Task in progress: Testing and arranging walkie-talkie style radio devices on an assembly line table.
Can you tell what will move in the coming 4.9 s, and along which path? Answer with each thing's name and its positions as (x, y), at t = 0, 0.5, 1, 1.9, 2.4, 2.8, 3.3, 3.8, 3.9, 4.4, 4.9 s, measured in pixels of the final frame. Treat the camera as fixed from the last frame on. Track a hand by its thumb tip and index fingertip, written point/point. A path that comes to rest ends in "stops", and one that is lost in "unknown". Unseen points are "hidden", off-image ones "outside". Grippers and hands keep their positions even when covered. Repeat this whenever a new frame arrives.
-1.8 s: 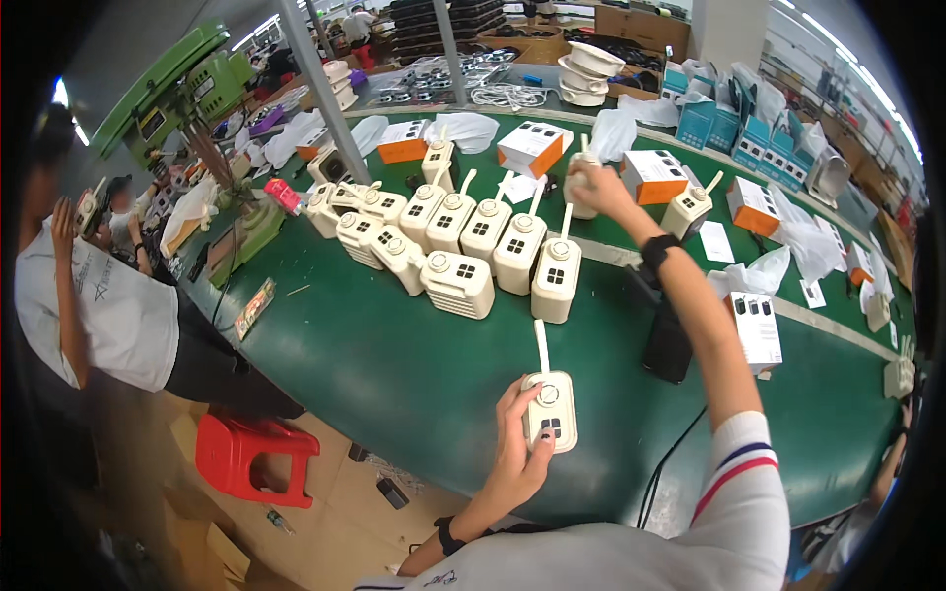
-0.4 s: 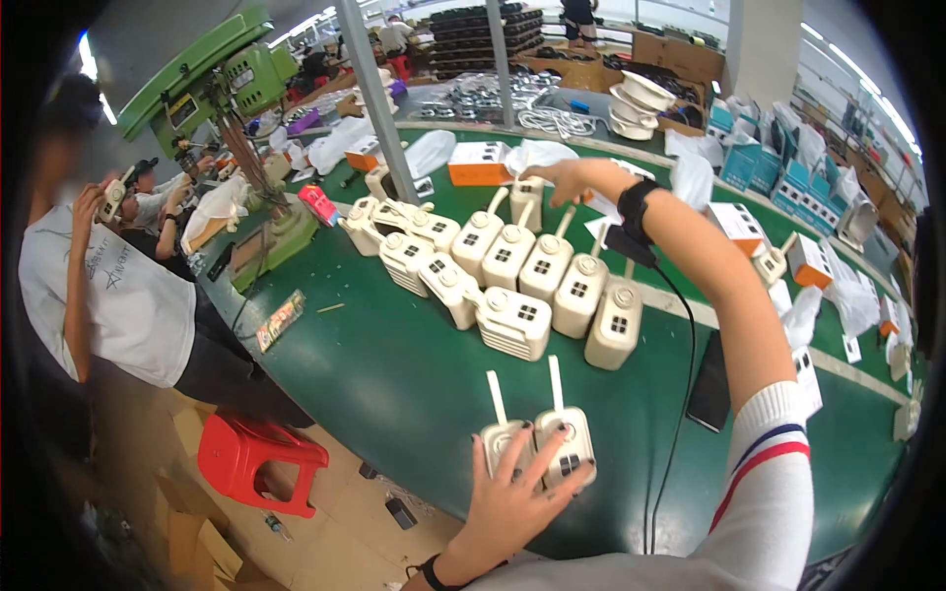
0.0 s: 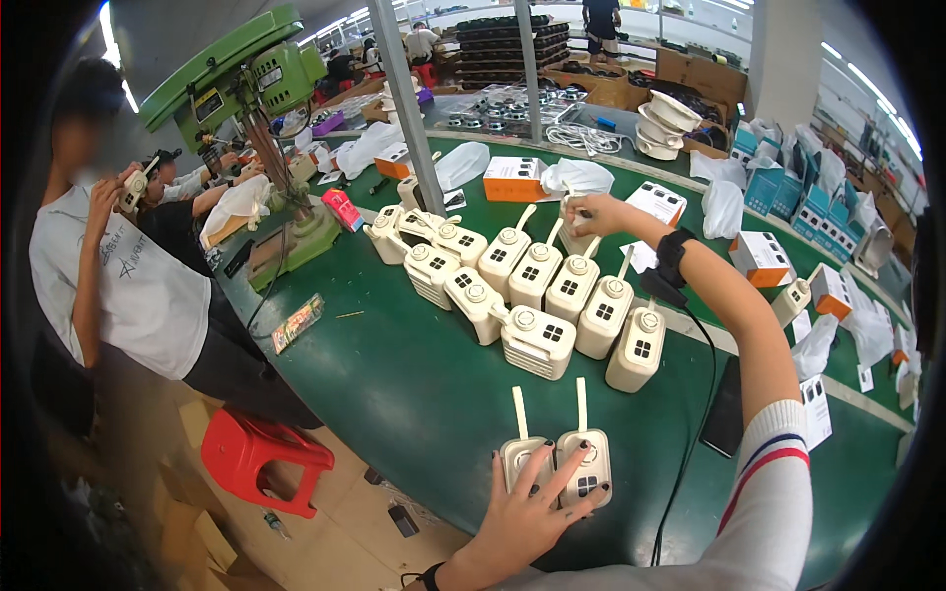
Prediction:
cream portable radio with strap: (526, 467) (570, 473) (607, 509) (607, 506) (606, 501) stops
cream portable radio with strap: (584, 468) (623, 479) (647, 504) (647, 499) (648, 495) (647, 495) (647, 494) (646, 494) (645, 494) stops
cream portable radio with strap: (578, 226) (725, 387) (697, 515) stops
left hand: (587, 511)/(604, 487) (604, 524)/(631, 504) (623, 545)/(649, 526) (596, 559)/(630, 533) (600, 559)/(639, 526) (594, 560)/(638, 528) (580, 552)/(635, 521) (575, 556)/(635, 521) (574, 556)/(633, 522) (573, 554)/(633, 517) (570, 555)/(624, 518)
right hand: (579, 236)/(577, 220) (732, 415)/(736, 386) (664, 548)/(681, 524) (649, 556)/(670, 531) (644, 562)/(661, 543) (642, 562)/(660, 546) (635, 564)/(655, 555) (633, 565)/(652, 560) stops

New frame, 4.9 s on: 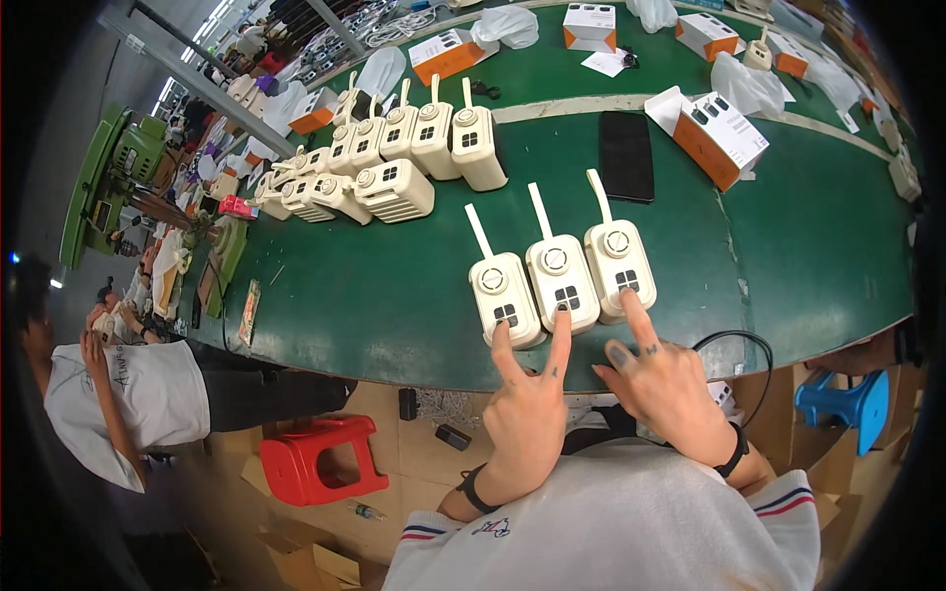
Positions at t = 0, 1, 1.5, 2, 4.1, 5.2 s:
cream portable radio with strap: (504, 300) (506, 334) (506, 334) (506, 334) (506, 334) (509, 323)
cream portable radio with strap: (562, 284) (582, 305) stops
cream portable radio with strap: (619, 267) (641, 306) stops
left hand: (534, 382)/(556, 315) (548, 403)/(404, 211) unknown
right hand: (610, 369)/(622, 356) (714, 464)/(732, 443) unknown

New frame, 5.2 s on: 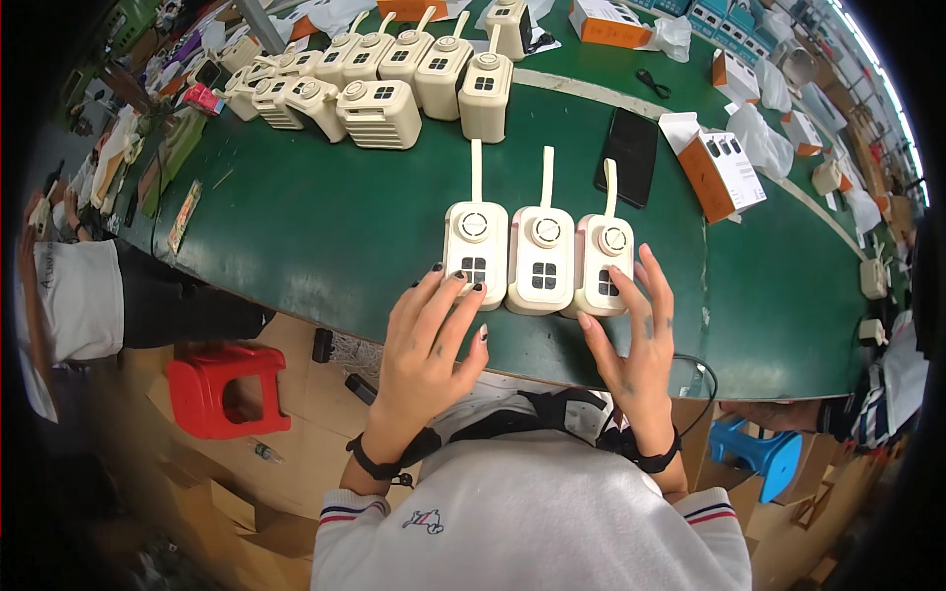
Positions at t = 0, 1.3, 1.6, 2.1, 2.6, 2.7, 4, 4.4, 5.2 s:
left hand: (468, 332)/(478, 292) (511, 349)/(535, 291) (513, 346)/(538, 294) (503, 346)/(530, 292) (499, 351)/(530, 291) (496, 349)/(528, 291) (493, 350)/(528, 290) (490, 349)/(529, 291) (520, 310)/(531, 202)
right hand: (589, 320)/(614, 272) (572, 348)/(572, 310) (574, 352)/(573, 318) (576, 355)/(572, 321) (573, 354)/(572, 324) (573, 355)/(573, 326) (573, 355)/(578, 335) (573, 355)/(577, 337) (585, 318)/(591, 219)

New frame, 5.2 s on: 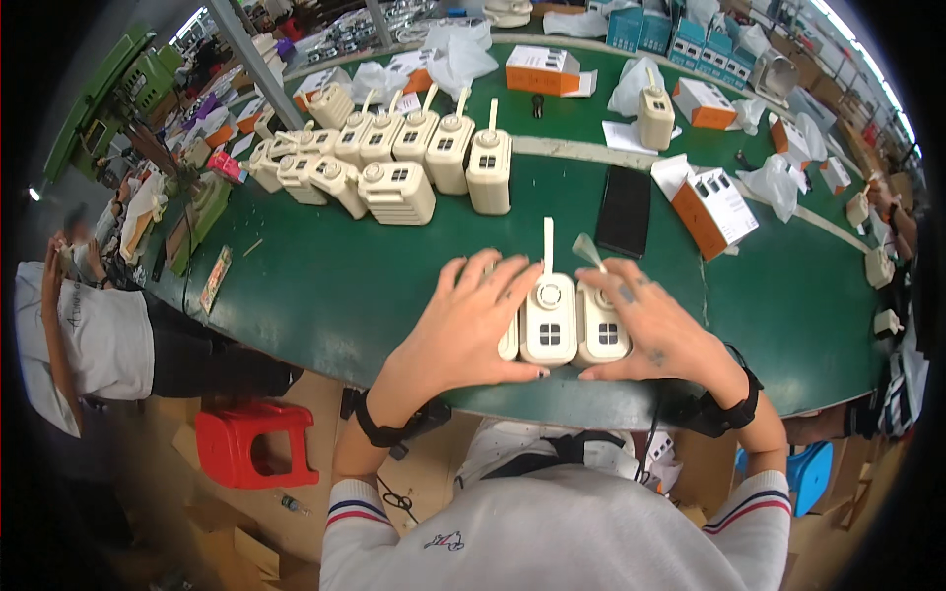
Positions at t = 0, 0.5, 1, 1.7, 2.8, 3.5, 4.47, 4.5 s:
cream portable radio with strap: (503, 321) (498, 319) (489, 318) (491, 322) (445, 61) (587, 122) stops
cream portable radio with strap: (548, 318) (548, 315) (539, 308) (544, 104) (660, 147) stops
cream portable radio with strap: (602, 321) (614, 111) (596, 71) stops
cream portable radio with strap: (331, 105) (331, 105) (331, 105) (331, 105) (331, 105) (349, 84) (301, 284) (319, 307)
left hand: (534, 365)/(537, 270) (536, 363)/(539, 273) (526, 362)/(518, 268) (518, 368)/(468, 282) (420, 312)/(400, 285) (400, 302)/(392, 280) (363, 308)/(338, 277) (360, 322)/(343, 286)
right hand: (591, 368)/(590, 280) (602, 140)/(596, 84) (568, 251)/(546, 188) (550, 118)/(542, 75) (497, 99)/(485, 61) (376, 94)/(383, 81) (257, 174)/(282, 178) (252, 164)/(280, 168)

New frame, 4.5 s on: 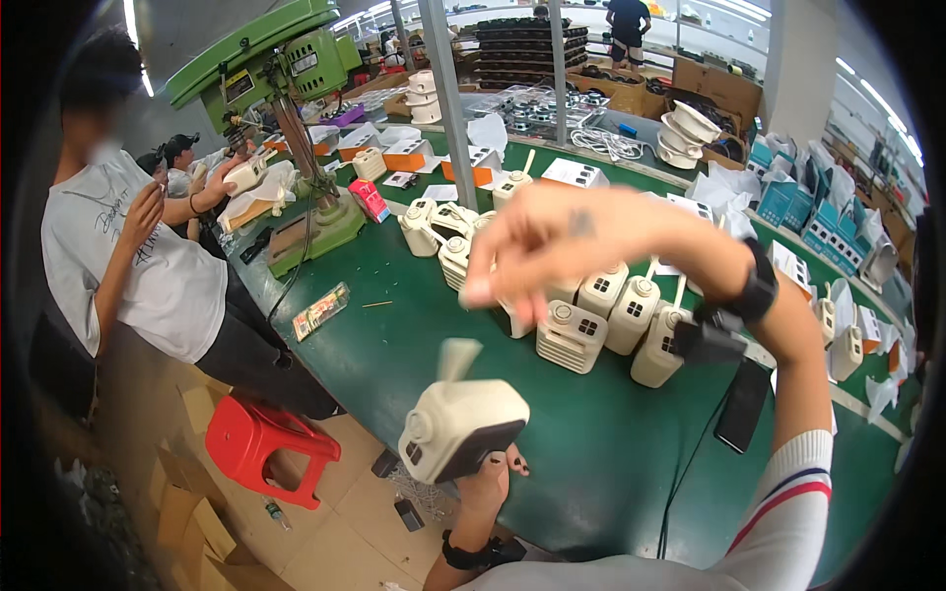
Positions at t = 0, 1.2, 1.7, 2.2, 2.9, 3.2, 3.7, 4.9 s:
cream portable radio with strap: (463, 430) (505, 424) (543, 480) (625, 518) (637, 519) (642, 515) (647, 514) (643, 506)
cream portable radio with strap: (511, 191) (550, 172) (747, 351) (668, 558) (678, 537) (676, 540) (680, 525) (684, 522)
left hand: (501, 461)/(486, 408) (537, 446)/(485, 419) (574, 473)/(523, 444) (632, 516)/(595, 487) (637, 528)/(606, 476) (635, 543)/(614, 484) (639, 549)/(620, 485) (626, 540)/(642, 527)
right hand: (486, 280)/(499, 286) (563, 155)/(560, 152) (777, 238)/(766, 223) (728, 513)/(724, 506) (731, 493)/(727, 493) (731, 456)/(720, 495) (714, 458)/(711, 470) (651, 555)/(676, 540)

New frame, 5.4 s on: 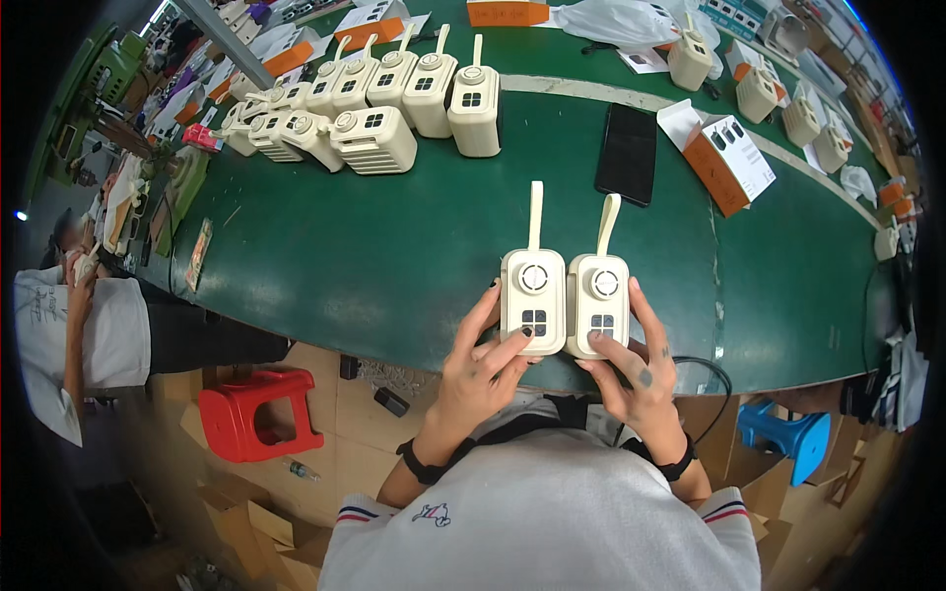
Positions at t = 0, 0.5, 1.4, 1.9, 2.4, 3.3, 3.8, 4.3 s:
left hand: (529, 350)/(530, 329) (527, 349)/(529, 328) (521, 349)/(526, 332) (523, 348)/(528, 330) (523, 347)/(529, 329) (532, 355)/(543, 314) (535, 352)/(543, 326) (533, 355)/(530, 330)

